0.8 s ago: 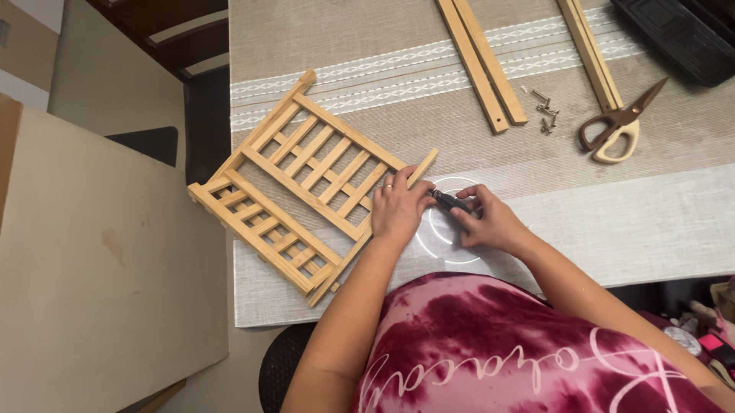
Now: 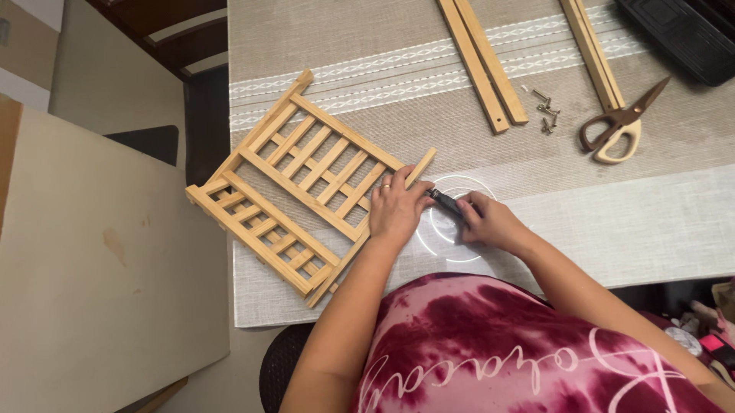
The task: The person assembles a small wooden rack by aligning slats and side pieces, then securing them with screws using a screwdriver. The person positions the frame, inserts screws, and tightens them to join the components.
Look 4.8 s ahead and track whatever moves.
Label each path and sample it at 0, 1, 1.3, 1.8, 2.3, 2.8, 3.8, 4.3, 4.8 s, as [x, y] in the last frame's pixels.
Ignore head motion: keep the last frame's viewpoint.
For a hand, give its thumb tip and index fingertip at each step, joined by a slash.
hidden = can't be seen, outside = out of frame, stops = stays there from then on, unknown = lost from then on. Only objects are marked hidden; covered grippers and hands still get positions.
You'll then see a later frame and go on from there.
black screwdriver: [452, 205] [454, 201] [448, 199] [450, 201] [455, 199] [477, 197] [467, 198] [472, 193] [482, 192]
metal screw: hidden hidden [418, 185] [419, 187] [421, 185] [441, 190] [444, 176] [448, 185] [418, 193]
left hand: [433, 202]/[431, 186] [430, 199]/[428, 184] [415, 193]/[422, 177] [414, 192]/[419, 180] [411, 193]/[422, 177] [413, 193]/[417, 179] [430, 207]/[426, 190] [429, 206]/[423, 186] [410, 195]/[411, 185]
right hand: [458, 208]/[459, 209] [445, 209]/[452, 197] [439, 206]/[440, 193] [437, 211]/[442, 192] [447, 211]/[447, 189] [470, 210]/[470, 190] [457, 207]/[456, 189] [463, 202]/[459, 180] [421, 199]/[427, 181]

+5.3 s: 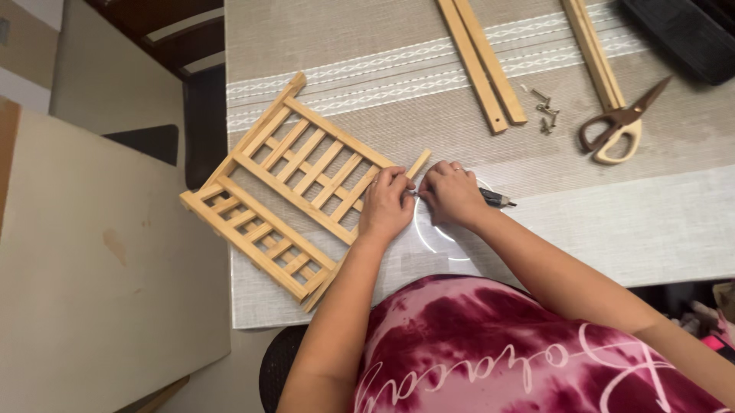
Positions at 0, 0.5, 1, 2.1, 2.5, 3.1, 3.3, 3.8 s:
left hand: [407, 195]/[410, 187] [414, 196]/[416, 180] [414, 197]/[414, 183] [392, 183]/[392, 169] [407, 193]/[402, 186] [414, 205]/[408, 199] [417, 208]/[411, 202] [346, 233]/[345, 230]
right hand: [422, 197]/[426, 191] [428, 190]/[430, 185] [480, 148]/[482, 133] [478, 144]/[479, 128] [413, 185]/[407, 169] [393, 178]/[387, 157] [395, 190]/[386, 158] [405, 197]/[389, 162]

